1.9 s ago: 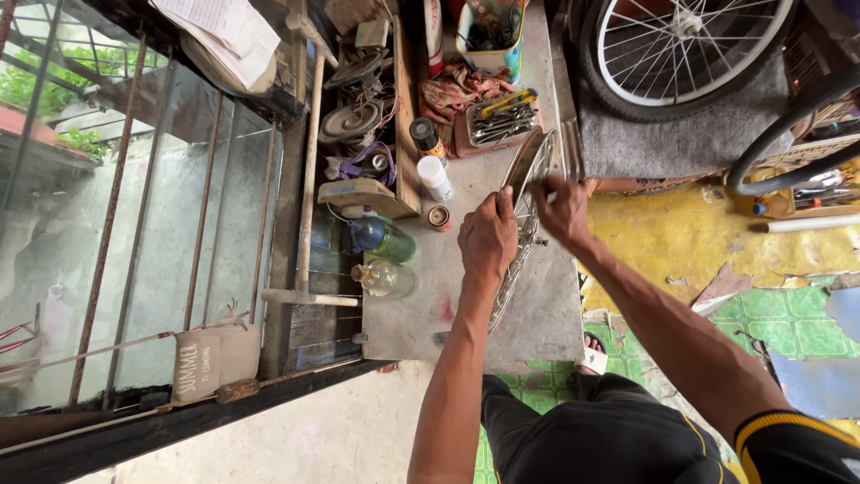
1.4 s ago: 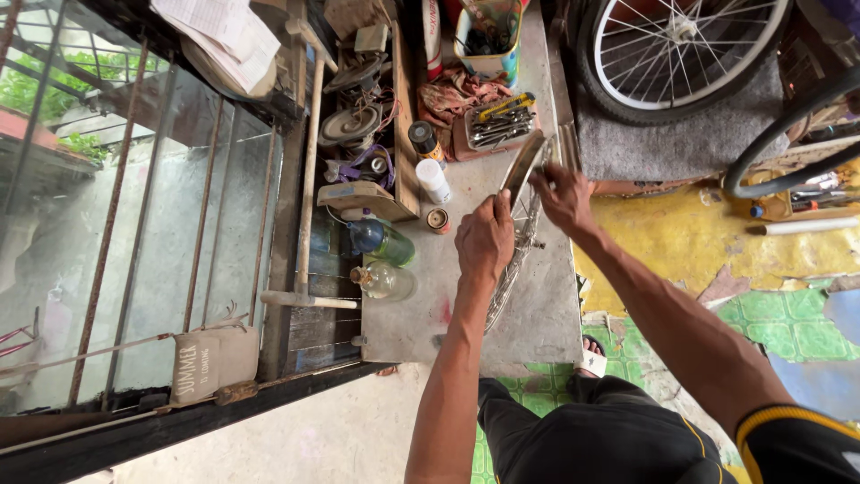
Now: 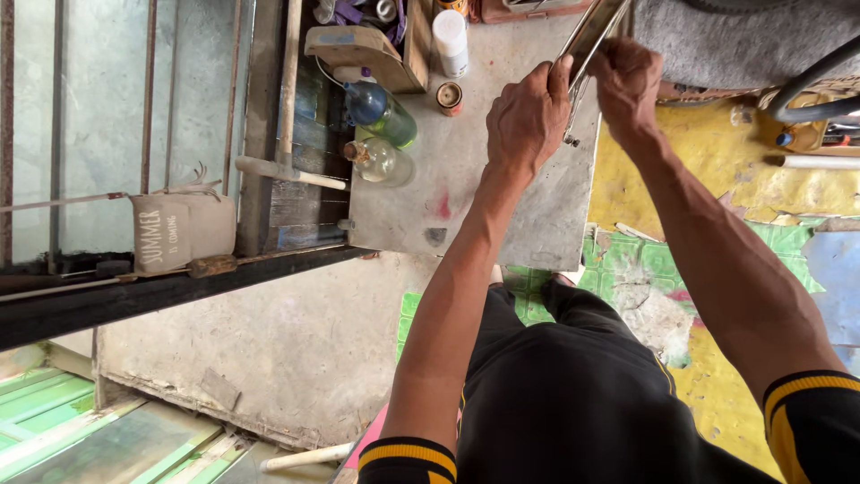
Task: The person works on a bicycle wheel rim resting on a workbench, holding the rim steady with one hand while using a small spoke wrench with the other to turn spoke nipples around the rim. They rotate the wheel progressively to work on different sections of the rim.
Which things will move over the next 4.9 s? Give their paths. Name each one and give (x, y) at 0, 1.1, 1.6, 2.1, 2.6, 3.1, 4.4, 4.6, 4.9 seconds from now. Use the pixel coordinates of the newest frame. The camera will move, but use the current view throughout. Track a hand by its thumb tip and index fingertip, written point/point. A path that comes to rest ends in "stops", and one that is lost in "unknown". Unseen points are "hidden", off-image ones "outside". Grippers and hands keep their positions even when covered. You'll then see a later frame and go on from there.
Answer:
bare metal spoked bicycle wheel: (558, 118) (545, 117) (538, 118) (536, 118) (534, 119) (531, 116) (535, 118) (533, 120) (531, 123)
small dark spoke wrench: (594, 59) (580, 57) (565, 109) (547, 118) (549, 115) (548, 115) (548, 83) (552, 54) (543, 81)
left hand: (566, 61)/(553, 89) (546, 57)/(537, 89) (527, 59)/(525, 93) (523, 60)/(522, 92) (520, 61)/(521, 94) (516, 65)/(516, 86) (523, 65)/(522, 92) (526, 78)/(519, 90) (515, 78)/(516, 105)
right hand: (598, 54)/(587, 65) (580, 60)/(578, 54) (568, 116)/(567, 107) (548, 119)/(547, 113) (544, 120)/(548, 110) (542, 126)/(545, 121) (546, 77)/(547, 75) (554, 50)/(553, 49) (548, 73)/(543, 74)

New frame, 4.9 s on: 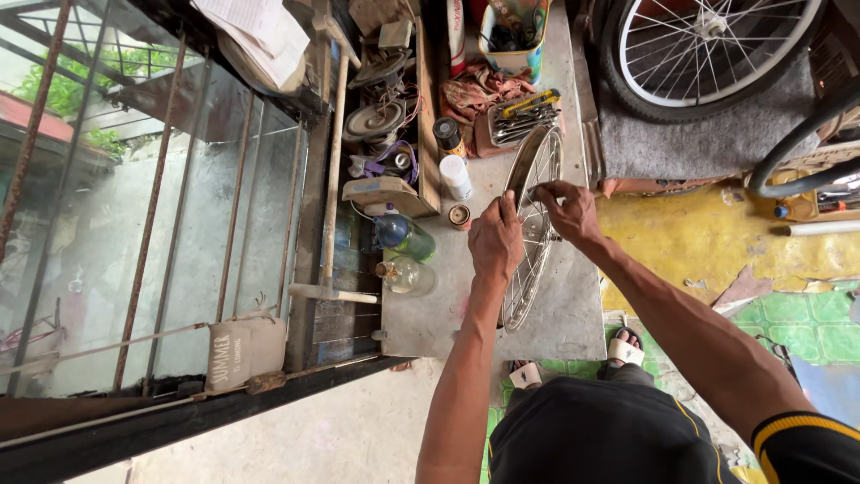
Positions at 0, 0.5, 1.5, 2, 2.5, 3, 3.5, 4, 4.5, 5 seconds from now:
small dark spoke wrench: (536, 194) (516, 210) (522, 192) (521, 191) (517, 199) (520, 193) (521, 200) (525, 195) (525, 202) (529, 194)
left hand: (510, 196)/(516, 215) (500, 180)/(490, 194) (501, 179)/(497, 192) (504, 179)/(502, 193) (500, 178)/(498, 193) (504, 179)/(502, 193) (503, 180)/(503, 195) (510, 180)/(509, 195) stops
right hand: (539, 187)/(536, 188) (519, 206)/(515, 207) (528, 196)/(525, 188) (526, 196)/(524, 189) (519, 198)/(519, 195) (520, 197)/(521, 192) (519, 200)/(520, 196) (522, 199)/(523, 189) (527, 203)/(524, 199) (528, 200)/(533, 192)

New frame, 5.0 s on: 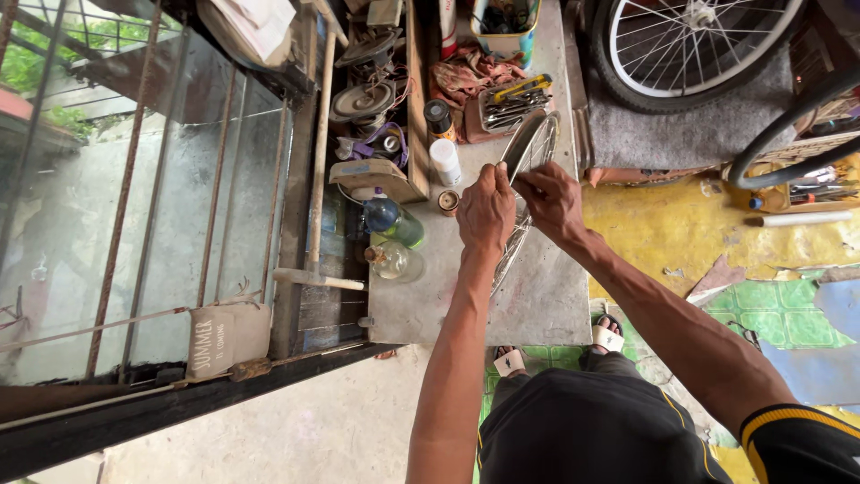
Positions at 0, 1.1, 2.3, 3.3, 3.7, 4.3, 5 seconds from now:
left hand: (503, 164)/(499, 182) (493, 161)/(492, 176) (484, 162)/(484, 177) (492, 165)/(491, 183) stops

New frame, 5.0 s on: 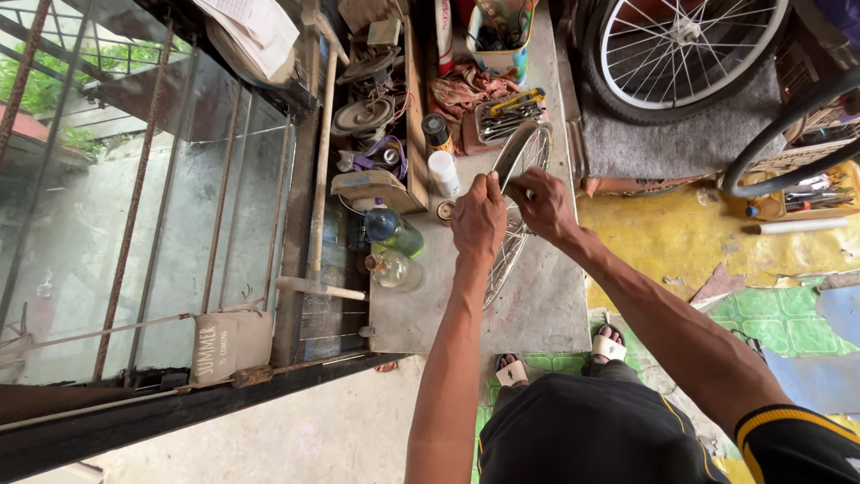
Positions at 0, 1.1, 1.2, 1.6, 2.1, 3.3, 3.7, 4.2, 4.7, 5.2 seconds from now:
small dark spoke wrench: (512, 188) (507, 184) (512, 194) (505, 184) (508, 189) (531, 177) (527, 158) (522, 165) (498, 204) (499, 212)
right hand: (510, 189)/(511, 187) (510, 184)/(508, 180) (512, 193)/(505, 191) (508, 187)/(506, 185) (509, 193)/(511, 188) (540, 170)/(533, 175) (523, 156)/(523, 158) (520, 163)/(516, 162) (501, 206)/(496, 202) (499, 214)/(499, 213)

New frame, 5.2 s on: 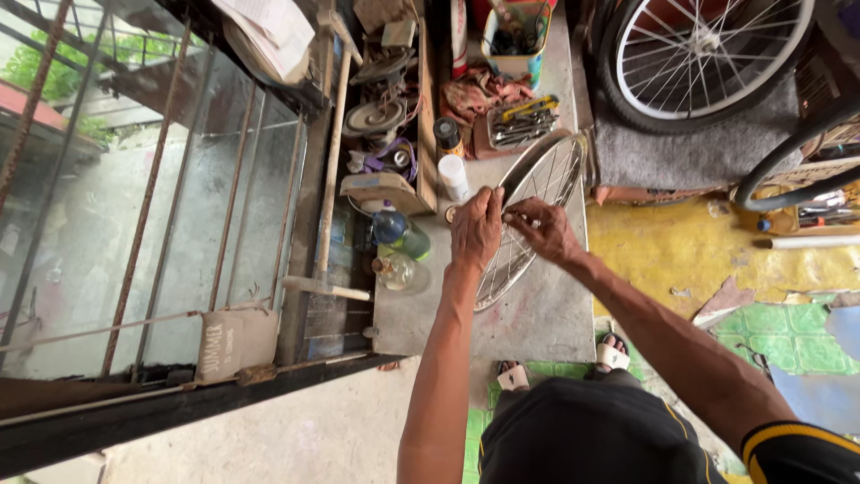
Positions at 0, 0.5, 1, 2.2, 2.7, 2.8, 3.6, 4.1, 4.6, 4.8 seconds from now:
small dark spoke wrench: (508, 218) (512, 221) (510, 208) (518, 225) (522, 227) (521, 228) (523, 224) (524, 224) (522, 226) (516, 207)
right hand: (508, 220)/(507, 219) (511, 224)/(511, 220) (509, 215)/(511, 220) (517, 226)/(517, 222) (527, 228)/(523, 222) (525, 229)/(523, 223) (522, 223)/(521, 221) (523, 224)/(523, 220) (523, 228)/(520, 223) (518, 211)/(521, 209)

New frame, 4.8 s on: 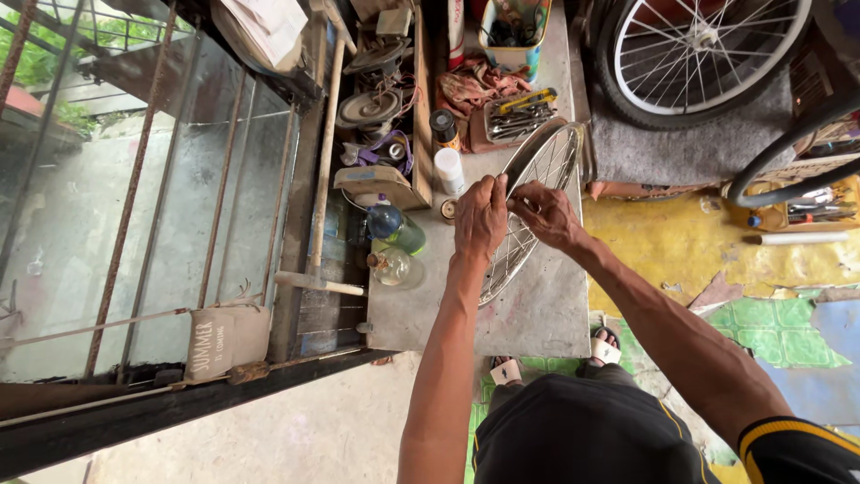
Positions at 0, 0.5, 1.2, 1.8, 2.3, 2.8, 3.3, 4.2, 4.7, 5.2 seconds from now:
small dark spoke wrench: (512, 202) (516, 200) (519, 221) (517, 213) (519, 222) (517, 200) (516, 201) (515, 200) (518, 205) (518, 222)
right hand: (514, 206)/(517, 203) (516, 205)/(517, 200) (520, 221)/(516, 216) (519, 216)/(516, 212) (522, 223)/(521, 217) (519, 208)/(517, 203) (519, 205)/(517, 204) (519, 205)/(518, 201) (522, 209)/(518, 203) (523, 222)/(521, 220)

